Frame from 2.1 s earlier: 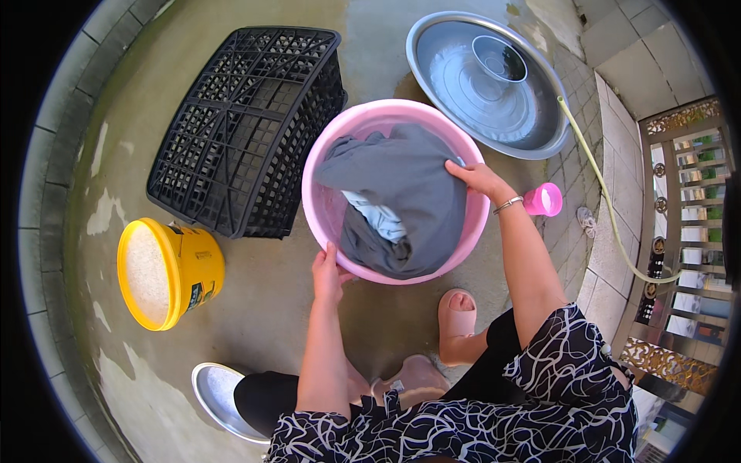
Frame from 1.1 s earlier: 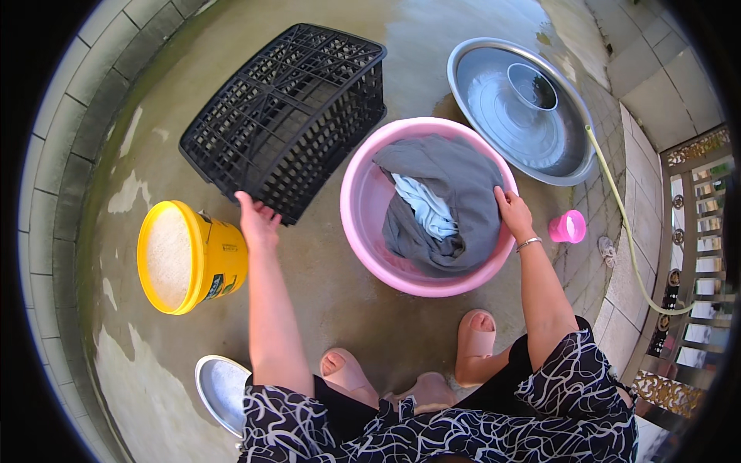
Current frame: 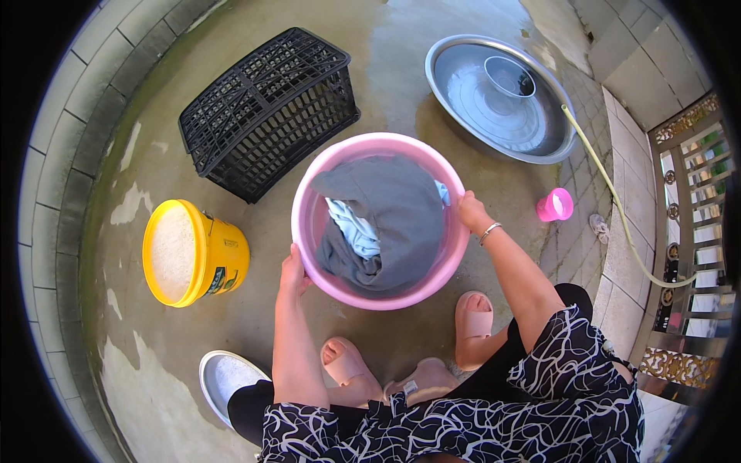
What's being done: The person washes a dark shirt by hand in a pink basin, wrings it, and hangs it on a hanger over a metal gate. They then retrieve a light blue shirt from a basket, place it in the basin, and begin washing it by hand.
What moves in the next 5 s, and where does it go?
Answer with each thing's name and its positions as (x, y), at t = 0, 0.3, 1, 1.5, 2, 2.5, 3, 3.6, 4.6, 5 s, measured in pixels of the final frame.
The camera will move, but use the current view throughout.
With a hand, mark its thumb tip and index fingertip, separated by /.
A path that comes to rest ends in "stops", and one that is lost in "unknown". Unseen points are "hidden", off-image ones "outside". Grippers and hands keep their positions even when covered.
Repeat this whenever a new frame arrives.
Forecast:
pink plastic basin: (381, 220) (347, 240) stops
dark gray shirt: (391, 218) (391, 218) (353, 242) (372, 232) (365, 241) (364, 241) (370, 247) (369, 248) (377, 251) (374, 268)
light blue shirt: (354, 229) (354, 229) (321, 248) (340, 242) (337, 255) (332, 247) (313, 238) (312, 237) (320, 235) (326, 224)
left hand: (292, 245)/(309, 251) (266, 270)/(283, 275) (350, 278)/(324, 251) (367, 280)/(346, 252) (365, 275)/(347, 264) (332, 269)/(326, 263) (295, 265)/(286, 259) (353, 288)/(353, 273) (327, 273)/(330, 270) (328, 258)/(324, 257)
right hand: (458, 195)/(464, 200) (424, 211)/(433, 213) (369, 282)/(368, 240) (384, 271)/(393, 239) (382, 268)/(392, 262) (379, 248)/(387, 245) (388, 276)/(400, 269) (373, 273)/(364, 253) (378, 287)/(381, 272) (357, 324)/(363, 309)

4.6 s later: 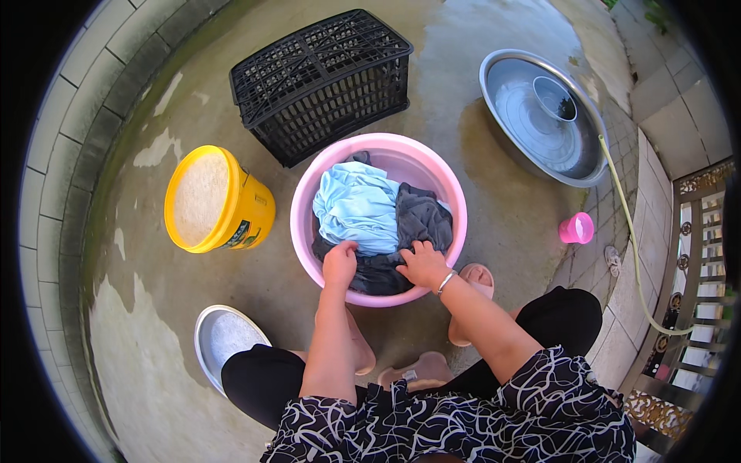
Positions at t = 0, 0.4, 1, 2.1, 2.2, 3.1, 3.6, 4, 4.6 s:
pink plastic basin: (379, 219) (379, 219) (379, 219) (384, 221) (388, 220) (405, 216) stops
dark gray shirt: (409, 234) (405, 247) (397, 254) (397, 254) (397, 254) (397, 254) (397, 254) (433, 211) (435, 236)
light blue shirt: (357, 207) (362, 200) (356, 206) (365, 204) (368, 204) (397, 228) (349, 250) (349, 238) (343, 227)
left hand: (353, 247)/(357, 245) (356, 233)/(351, 232) (313, 237)/(312, 237) (324, 261)/(303, 256) (336, 267)/(313, 261) (375, 208)/(377, 214) (304, 227)/(319, 230) (287, 224)/(304, 220) (261, 219)/(275, 211)
right hand: (400, 270)/(406, 256) (374, 301)/(383, 289) (369, 225)/(372, 222) (412, 186)/(399, 184) (412, 185)/(396, 182) (409, 184)/(400, 191) (344, 205)/(345, 211) (382, 206)/(388, 198) (451, 180)/(450, 181)

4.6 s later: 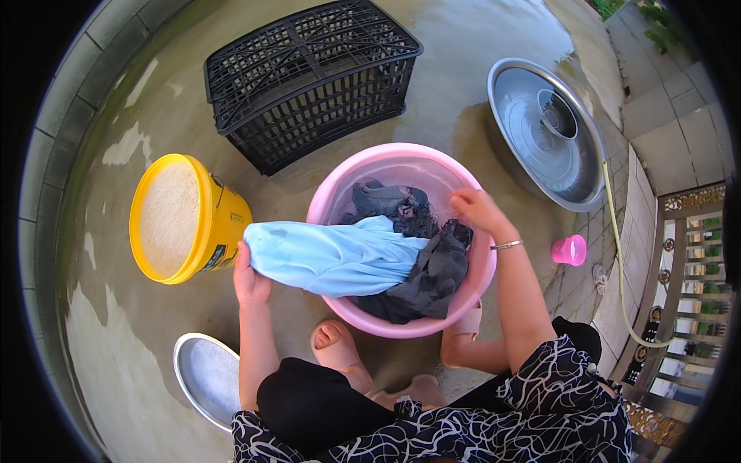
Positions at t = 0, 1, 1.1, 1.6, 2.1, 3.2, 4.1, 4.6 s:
light blue shirt: (336, 256) (326, 257) (325, 259) (341, 254) (343, 254) (337, 252) (318, 260) (341, 246)
small pink cup: (568, 250) (569, 251) (566, 247) (523, 245) (526, 248) (518, 249) stops
left hand: (240, 243)/(255, 232) (238, 247)/(254, 238) (236, 252)/(252, 242) (248, 248)/(263, 237) (254, 236)/(271, 232) (249, 237)/(276, 227) (248, 241)/(272, 227) (268, 235)/(280, 235)
right hand: (454, 202)/(451, 202) (558, 257)/(564, 256) (556, 255)/(560, 255) (526, 265)/(522, 259) (524, 250)/(523, 245) (536, 234)/(536, 237) (294, 223)/(298, 216) (262, 239)/(277, 242)

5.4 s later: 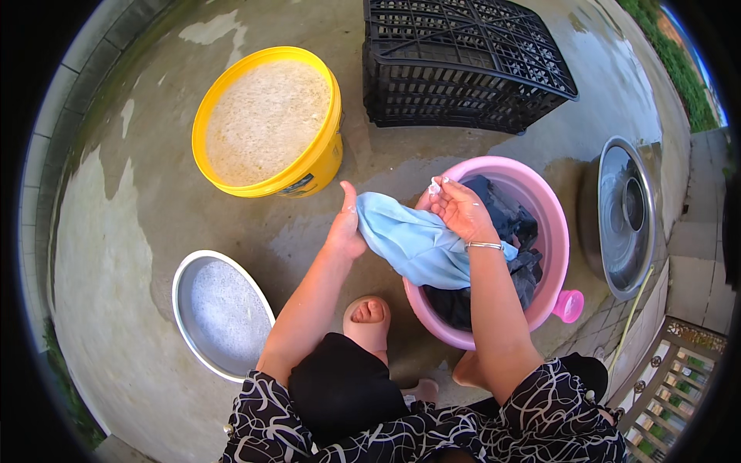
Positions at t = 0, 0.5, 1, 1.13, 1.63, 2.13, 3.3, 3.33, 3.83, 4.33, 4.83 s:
dark gray shirt: (519, 264) (519, 264) (519, 264) (519, 264) (519, 264) (519, 264) (519, 264) (519, 264) (500, 290) (499, 290) (524, 268)
light blue shirt: (423, 243) (429, 244) (424, 242) (423, 243) (448, 240) (423, 239) (454, 243) (455, 243) (431, 241) (428, 234) (423, 232)
left hand: (354, 183)/(380, 195) (376, 187)/(389, 196) (364, 181)/(383, 187) (361, 177)/(381, 185) (380, 196)/(389, 198) (351, 183)/(381, 192) (361, 186)/(380, 190) (362, 187)/(378, 192) (346, 184)/(377, 190) (337, 180)/(382, 178) (345, 172)/(391, 175)
right hand: (448, 180)/(439, 180) (459, 189)/(456, 197) (396, 182)/(410, 183) (380, 181)/(396, 196) (364, 184)/(379, 201) (453, 174)/(444, 180) (359, 183)/(372, 198) (358, 184)/(370, 198) (472, 207)/(474, 201) (497, 244)/(496, 246) (455, 179)/(453, 194)

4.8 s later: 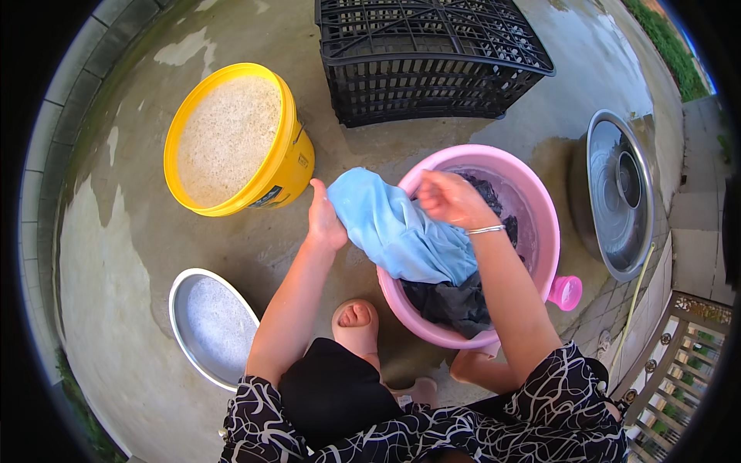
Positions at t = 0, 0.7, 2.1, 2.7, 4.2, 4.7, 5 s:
light blue shirt: (399, 231) (425, 234) (404, 231) (431, 233) (403, 231) (410, 233) (407, 235)
left hand: (314, 178)/(362, 176) (328, 184)/(348, 184) (348, 187)/(359, 186) (353, 184)/(364, 188) (323, 182)/(368, 182) (315, 187)/(354, 184) (310, 188)/(347, 183)
right hand: (427, 173)/(427, 190) (331, 195)/(340, 184) (367, 178)/(380, 181) (341, 185)/(357, 198) (398, 167)/(391, 166) (581, 273)/(579, 275) (561, 291)/(560, 289)

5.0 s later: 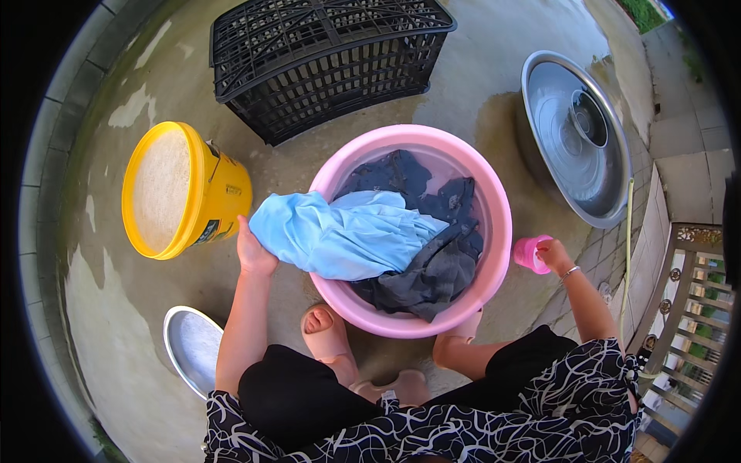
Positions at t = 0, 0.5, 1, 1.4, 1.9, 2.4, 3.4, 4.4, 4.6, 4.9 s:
light blue shirt: (343, 235) (345, 233) (341, 235) (333, 244) (331, 237) (361, 228) (335, 237) (360, 228) (362, 227) (328, 235)
left hand: (241, 214)/(274, 200) (240, 217)/(274, 203) (242, 216)/(282, 202) (258, 212)/(287, 201) (262, 200)/(283, 197) (278, 202)/(289, 204) (251, 208)/(285, 196) (279, 198)/(288, 195) (285, 203)/(293, 201) (259, 197)/(289, 198)
right hand: (540, 253)/(538, 250) (533, 253)/(533, 250) (505, 205)/(507, 214) (274, 217)/(275, 208) (270, 202)/(279, 195) (272, 196)/(284, 206) (356, 175)/(359, 184) (259, 197)/(275, 206) (265, 194)/(280, 203) (330, 164)/(324, 173)

